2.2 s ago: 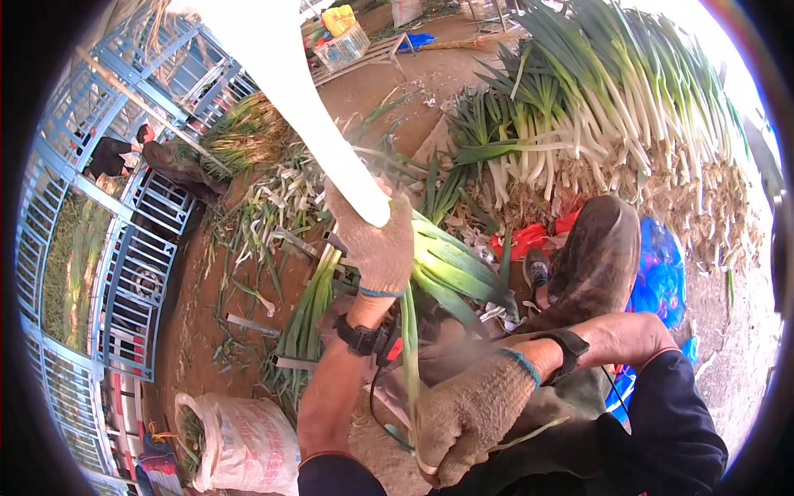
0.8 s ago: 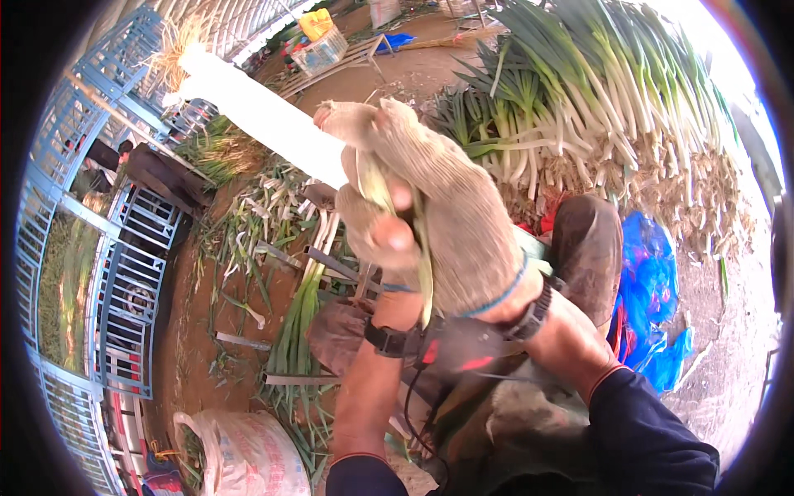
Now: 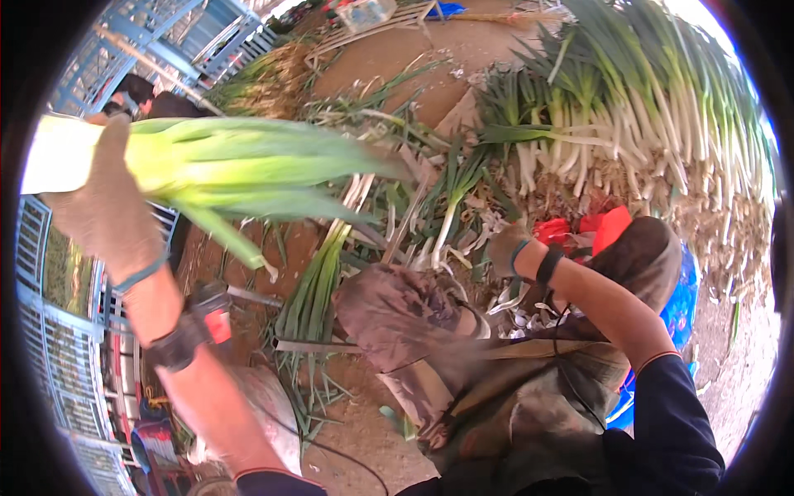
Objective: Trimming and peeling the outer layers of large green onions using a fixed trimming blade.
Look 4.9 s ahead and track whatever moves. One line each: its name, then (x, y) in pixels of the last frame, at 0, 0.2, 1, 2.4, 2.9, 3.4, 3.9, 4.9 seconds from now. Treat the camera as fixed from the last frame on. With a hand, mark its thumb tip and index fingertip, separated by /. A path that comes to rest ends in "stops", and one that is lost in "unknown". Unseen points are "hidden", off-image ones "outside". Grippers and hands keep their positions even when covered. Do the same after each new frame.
bunch of peeled green onions: (130, 155) (130, 196) (351, 230) (352, 223) stops
left hand: (118, 118)/(95, 123) (126, 169)/(106, 122) (355, 245)/(342, 223) (339, 139)/(340, 143) (390, 72)/(402, 74) (400, 111)/(400, 101) (448, 177)/(449, 173) (466, 166)/(468, 166)
right hand: (499, 263)/(493, 252) (489, 249)/(467, 236) (377, 207)/(382, 211) (421, 192)/(425, 196) (399, 173)/(397, 176) (401, 245)/(394, 251) (552, 164)/(554, 137) (536, 173)/(543, 161)

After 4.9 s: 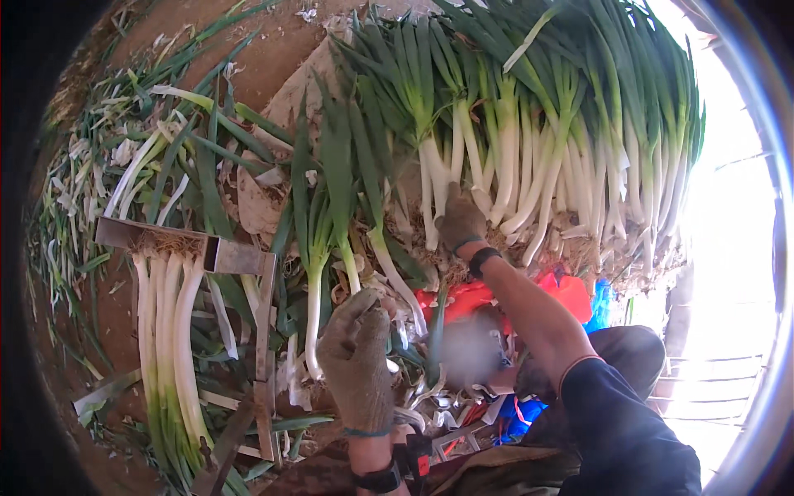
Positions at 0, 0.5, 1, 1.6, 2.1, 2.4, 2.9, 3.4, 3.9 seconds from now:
bunch of large green onions: (428, 143) (388, 247) (392, 247) (385, 231) (352, 191) (362, 219) (327, 219) (345, 221) (352, 275)
onion leaf with white sheath: hidden hidden hidden (413, 279) (443, 336) (443, 336) (443, 336) (443, 336) hidden
left hand: (378, 311)/(371, 294) (395, 308)/(410, 312) (395, 311)/(412, 307) (391, 307)/(405, 310) (386, 298)/(380, 287) (396, 315)/(391, 307) (376, 309)/(373, 305) (396, 310)/(387, 300) (393, 338)/(385, 325)
right hand: (439, 219)/(450, 197) (409, 343)/(401, 335) (419, 339)/(416, 328) (436, 390)/(443, 380) (454, 261)/(460, 241) (450, 192)/(465, 179) (440, 192)/(441, 182) (442, 191)/(445, 195) (404, 349)/(394, 329)

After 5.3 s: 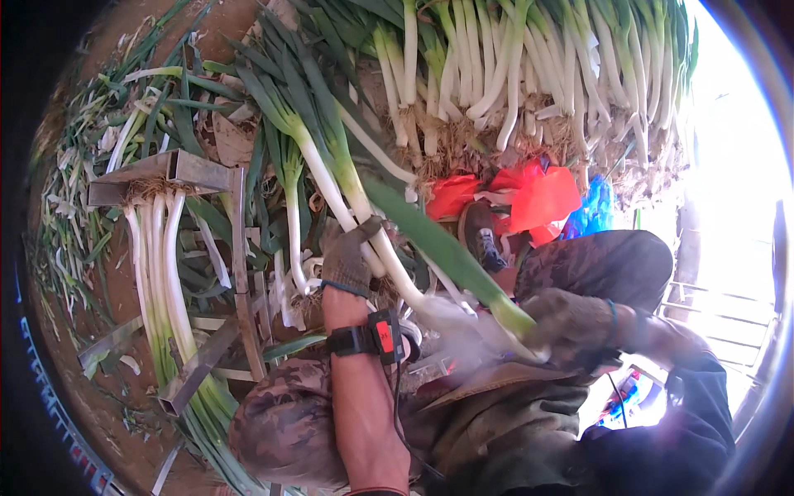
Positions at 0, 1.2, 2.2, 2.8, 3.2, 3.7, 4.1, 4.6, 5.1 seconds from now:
bunch of large green onions: (329, 167) (339, 153) (345, 146) (375, 163) (379, 206) (434, 401) (465, 403) (678, 475) (642, 465)
broad onion leaf with sheath: (496, 304) (430, 246) hidden hidden hidden hidden hidden hidden hidden
left hand: (372, 219)/(372, 214) (385, 197)/(378, 189) (402, 214)/(408, 212) (425, 239)/(431, 231) (430, 280)/(435, 272) (430, 462)/(441, 435) outside outside (609, 487)/(614, 443)
right hand: (526, 356)/(527, 352) (456, 326)/(445, 322) (409, 95)/(427, 92) (437, 260)/(424, 263) (460, 270)/(441, 239) (441, 458)/(419, 474) (445, 414)/(447, 417) unknown

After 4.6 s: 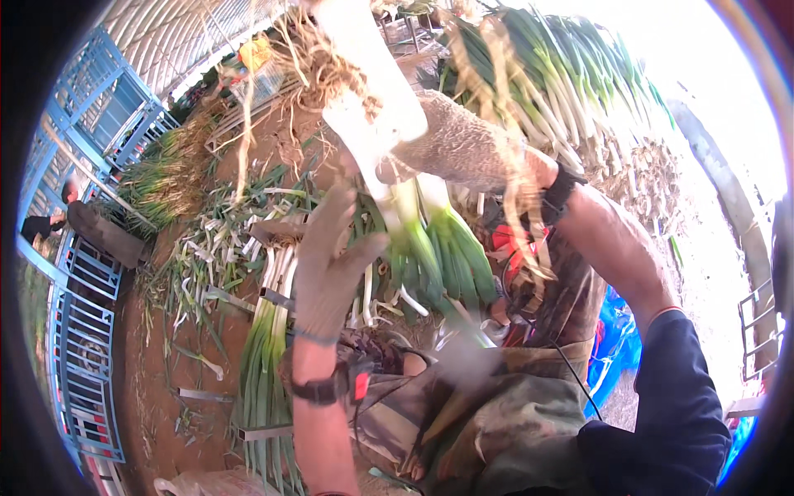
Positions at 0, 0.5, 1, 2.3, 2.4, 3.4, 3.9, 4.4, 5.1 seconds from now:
bunch of large green onions: (412, 198) (403, 217) (406, 235) (356, 243) (360, 241) (406, 262) (412, 270) (392, 238) (133, 293)
left hand: (380, 241)/(356, 203) (376, 221)/(378, 208) (407, 226)/(406, 217) (382, 243)/(378, 231) (380, 244)/(376, 233) (402, 260)/(413, 240) (400, 276)/(435, 255) (463, 290)/(363, 238) (133, 322)/(114, 274)
right hand: (380, 164)/(364, 139) (382, 155)/(367, 145) (371, 177)/(367, 179) (383, 108)/(368, 111) (389, 110)/(376, 111) (376, 215)/(367, 214) (364, 235)/(349, 217) (347, 187)/(326, 174) (324, 163)/(314, 157)

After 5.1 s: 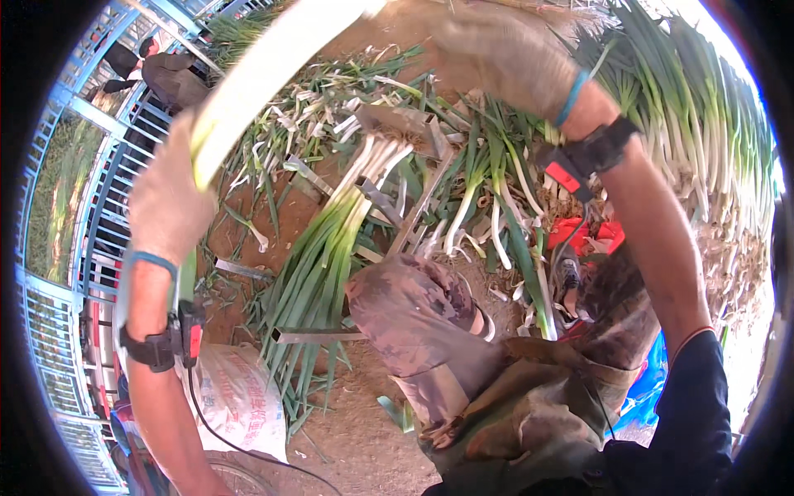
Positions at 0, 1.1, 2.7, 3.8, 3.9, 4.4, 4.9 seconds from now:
bunch of large green onions: (211, 143) (382, 212) stops
long thick green onion: hidden hidden hidden (544, 144) (546, 143) (518, 138) (523, 172)
left hand: (198, 180)/(190, 115) (378, 230)/(369, 210) (366, 254)/(373, 226) (373, 258)/(376, 238) (373, 259)/(376, 238) (376, 257)/(384, 233) (379, 259)/(369, 222)
right hand: (504, 75)/(491, 64) (396, 186)/(400, 196) (400, 188)/(408, 196) (531, 190)/(551, 195) (533, 188)/(549, 197) (513, 200)/(516, 202) (523, 240)/(530, 242)

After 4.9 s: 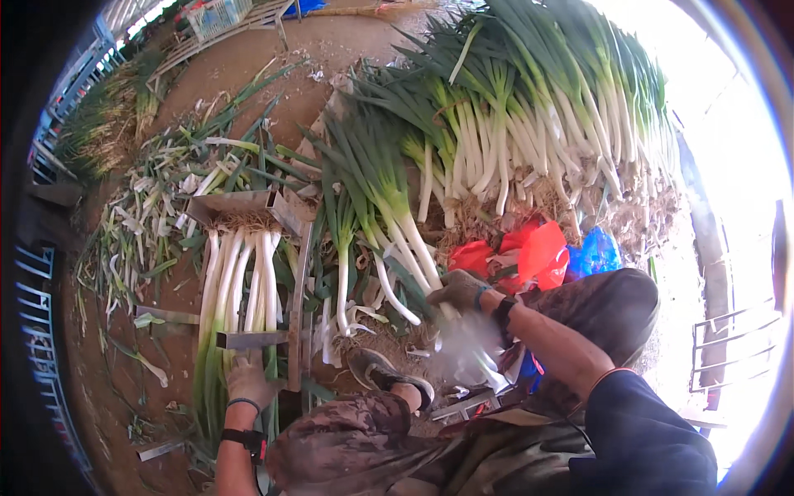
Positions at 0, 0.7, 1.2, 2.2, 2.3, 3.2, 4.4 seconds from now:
bunch of large green onions: (258, 322) (257, 341) (257, 341) (257, 341) (257, 341) (257, 341) (253, 315)
long thick green onion: (403, 223) (471, 269) (481, 264) (410, 313) (364, 305) (197, 427) (242, 355)
long green outer leaf: hidden hidden (465, 284) (663, 143) (602, 150) (350, 295) (350, 295)
left hand: (282, 384)/(251, 345) (434, 268)/(437, 215) (555, 328)/(510, 279) (437, 340)/(437, 315) (398, 315)/(402, 287) (213, 446)/(198, 421) (272, 369)/(268, 359)
right hand: (428, 301)/(435, 296) (644, 410)/(579, 398) (499, 344)/(493, 322) (735, 104)/(733, 109) (655, 113)/(641, 104) (318, 392)/(314, 393) (263, 280)/(277, 277)

